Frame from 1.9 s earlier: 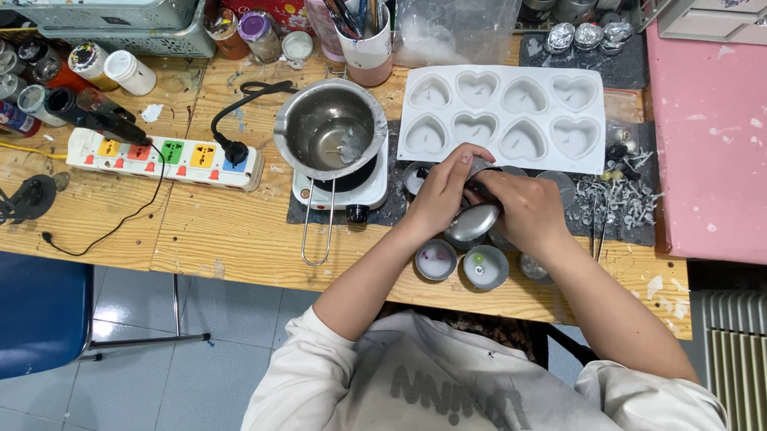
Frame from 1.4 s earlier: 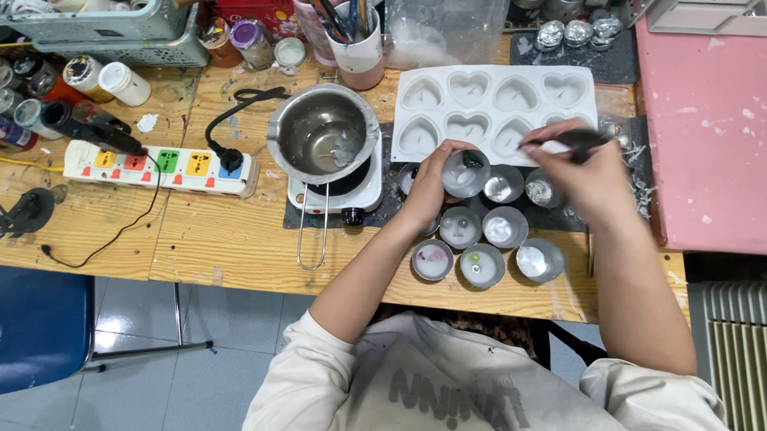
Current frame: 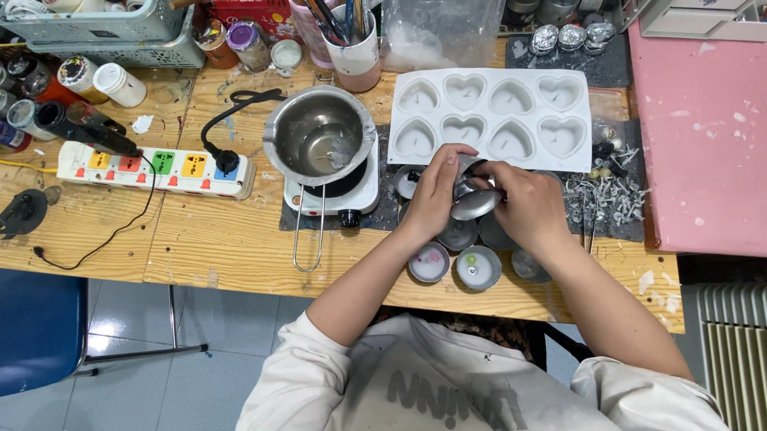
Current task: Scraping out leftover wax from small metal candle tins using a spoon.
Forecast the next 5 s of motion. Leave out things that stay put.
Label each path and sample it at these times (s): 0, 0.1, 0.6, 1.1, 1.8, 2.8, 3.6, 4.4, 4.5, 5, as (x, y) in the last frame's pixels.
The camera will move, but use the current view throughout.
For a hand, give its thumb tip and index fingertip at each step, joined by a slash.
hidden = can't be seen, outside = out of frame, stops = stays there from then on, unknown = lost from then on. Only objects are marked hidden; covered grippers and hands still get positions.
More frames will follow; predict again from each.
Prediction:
small metal candle tin: (471, 175) (471, 175) (466, 173) (465, 173) (466, 168) (448, 184) (435, 172) (432, 166) (436, 169) (434, 160)
metal spoon: (477, 200) (477, 200) (637, 129) (629, 137) (492, 174) (455, 179) (438, 180) (444, 160) (448, 157) (415, 125)
left hand: (451, 154)/(473, 155) (451, 153)/(472, 157) (445, 148)/(473, 154) (463, 164)/(472, 153) (443, 153)/(462, 149) (419, 161)/(454, 162) (403, 147)/(437, 155) (403, 142)/(439, 146) (407, 148)/(440, 148) (399, 144)/(428, 147)
right hand: (492, 190)/(479, 172) (493, 191)/(480, 171) (621, 135)/(628, 124) (621, 150)/(640, 136) (520, 179)/(511, 163) (489, 192)/(488, 188) (466, 194)/(466, 191) (461, 186)/(465, 183) (452, 178)/(464, 181) (402, 128)/(427, 160)

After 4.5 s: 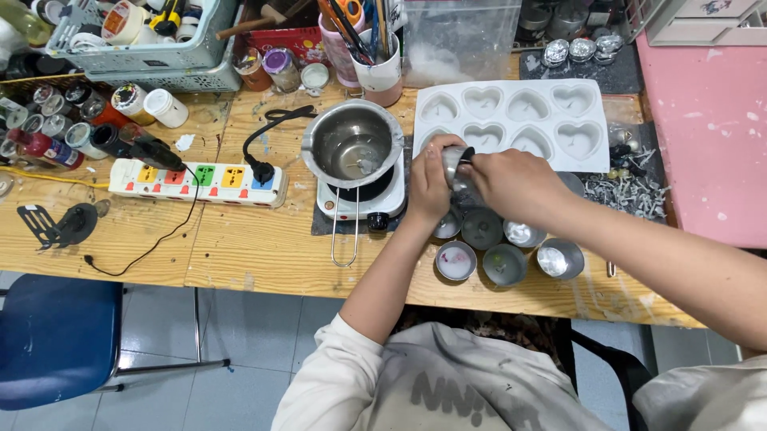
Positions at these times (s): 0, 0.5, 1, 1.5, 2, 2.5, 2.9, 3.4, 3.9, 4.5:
metal spoon: (467, 156) (437, 127) (384, 109) (404, 94) (465, 139) (460, 156) (450, 161) (456, 156) (448, 154) (457, 157)
left hand: (430, 146)/(460, 147) (420, 147)/(446, 150) (425, 140)/(453, 157) (423, 138)/(459, 146) (423, 140)/(455, 143) (431, 152)/(459, 156) (427, 154)/(460, 159) (414, 150)/(450, 153) (416, 152)/(449, 151) (421, 147)/(457, 154)
right hand: (471, 174)/(483, 177) (425, 129)/(448, 159) (375, 128)/(410, 112) (417, 98)/(427, 86) (509, 150)/(506, 145) (491, 163)/(490, 158) (482, 172)/(482, 167) (492, 168)/(493, 166) (485, 168)/(485, 160) (495, 171)/(494, 170)

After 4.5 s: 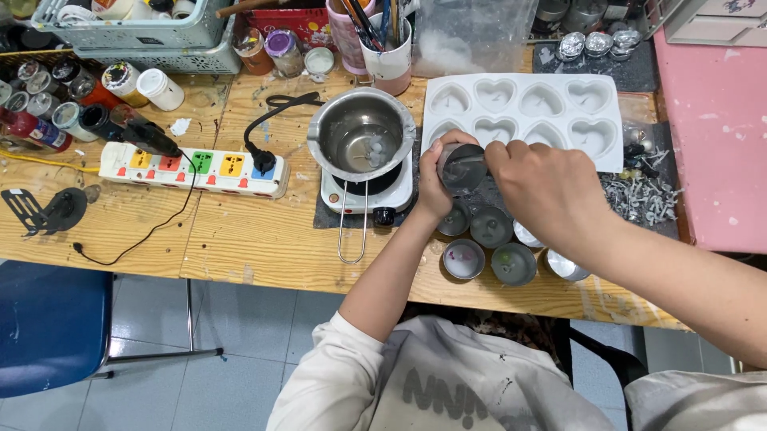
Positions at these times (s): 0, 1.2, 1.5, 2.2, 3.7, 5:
small metal candle tin: (461, 168) (462, 168) (459, 161) (477, 162) (464, 166) (486, 176)
metal spoon: (475, 154) (475, 162) (481, 171) (388, 103) (496, 150) (496, 171)
left hand: (434, 142)/(472, 150) (435, 155)/(470, 147) (429, 150)/(463, 142) (456, 149)/(464, 133) (432, 150)/(469, 142) (469, 145)/(492, 168)
right hand: (514, 171)/(514, 169) (477, 180)/(490, 187) (467, 171)/(489, 201) (378, 131)/(405, 93) (498, 162)/(514, 175) (513, 187)/(514, 184)

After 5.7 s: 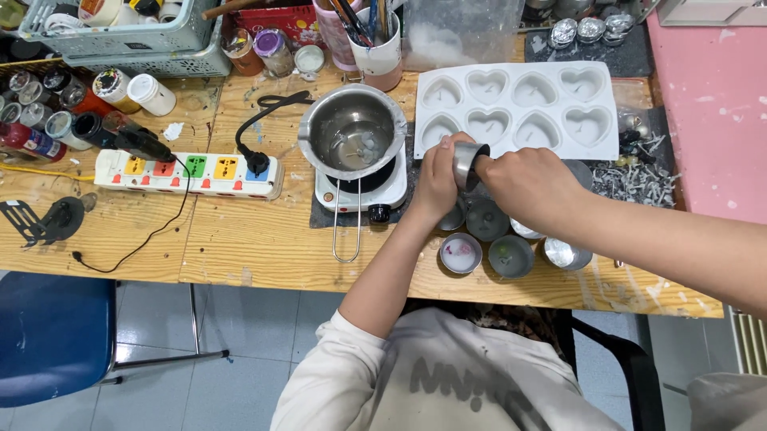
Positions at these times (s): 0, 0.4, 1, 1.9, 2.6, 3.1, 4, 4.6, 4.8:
metal spoon: (481, 160) (480, 165) (504, 181) (402, 94) (455, 98) (490, 140) (481, 146) (487, 142) (487, 142)
left hand: (446, 138)/(474, 155) (444, 140)/(469, 153) (452, 140)/(471, 143) (446, 133)/(482, 146) (435, 128)/(485, 139) (442, 141)/(480, 133) (455, 135)/(477, 153) (463, 133)/(479, 149) (461, 132)/(480, 149)
right hand: (502, 180)/(499, 175) (502, 184)/(503, 181) (488, 177)/(497, 182) (390, 111)/(435, 108) (460, 105)/(486, 85) (529, 157)/(528, 153) (515, 160)/(514, 155) (516, 155)/(517, 148) (521, 156)/(518, 146)

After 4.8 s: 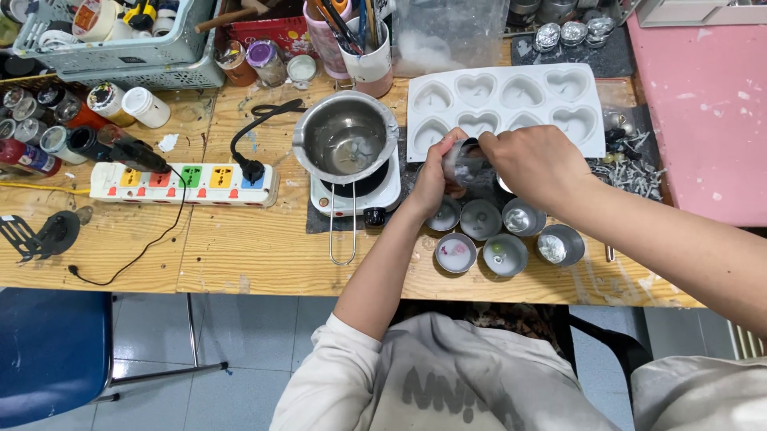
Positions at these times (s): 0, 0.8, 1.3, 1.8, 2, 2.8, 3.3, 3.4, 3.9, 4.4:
metal spoon: (472, 145) (463, 150) (458, 147) (469, 151) (472, 153) (469, 157) (474, 156) (476, 158) (462, 136) (390, 98)
left hand: (447, 136)/(466, 152) (432, 134)/(461, 141) (435, 132)/(463, 150) (446, 136)/(477, 148) (440, 132)/(468, 149) (440, 144)/(466, 151) (447, 145)/(464, 147) (448, 146)/(466, 144) (421, 138)/(455, 144) (437, 133)/(462, 152)
right hand: (505, 157)/(503, 148) (496, 154)/(499, 151) (489, 153)/(489, 149) (496, 161)/(499, 150) (505, 163)/(506, 154) (493, 174)/(494, 172) (472, 168)/(487, 173) (476, 168)/(484, 172) (454, 141)/(474, 173) (382, 113)/(420, 103)

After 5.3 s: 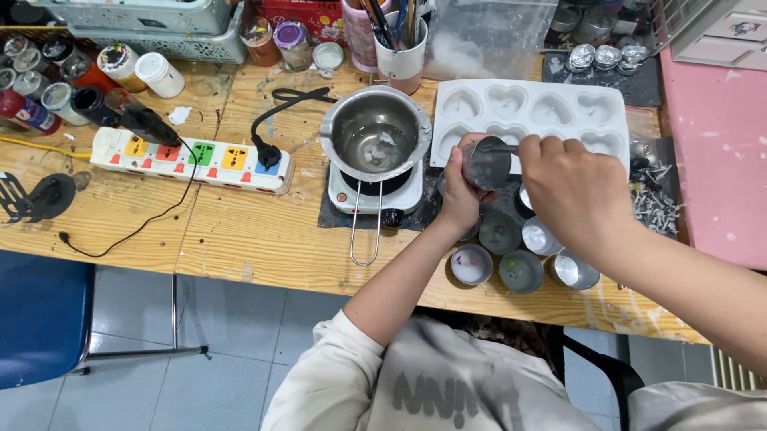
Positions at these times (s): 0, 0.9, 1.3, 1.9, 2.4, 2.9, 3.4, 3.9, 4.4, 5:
small metal candle tin: (487, 163) (489, 170) (493, 172) (502, 178) (504, 179) (501, 174) (497, 170) stops
metal spoon: (503, 148) (500, 159) (501, 161) (511, 161) (516, 161) (515, 160) (508, 160) (498, 165) stops
left hand: (453, 145)/(490, 146) (465, 146)/(499, 156) (476, 144)/(493, 175) (489, 152)/(498, 185) (491, 154)/(512, 178) (480, 146)/(512, 162) (469, 158)/(497, 151) (465, 152)/(499, 158) (466, 154)/(498, 161) (469, 147)/(501, 160)
right hand: (545, 166)/(546, 166) (535, 163)/(535, 157) (536, 165)/(535, 157) (531, 162)/(539, 154) (528, 161)/(540, 157) (548, 167)/(559, 163) (545, 174)/(547, 174) (530, 184)/(533, 181) (527, 188)/(528, 189) (527, 192)/(528, 192)

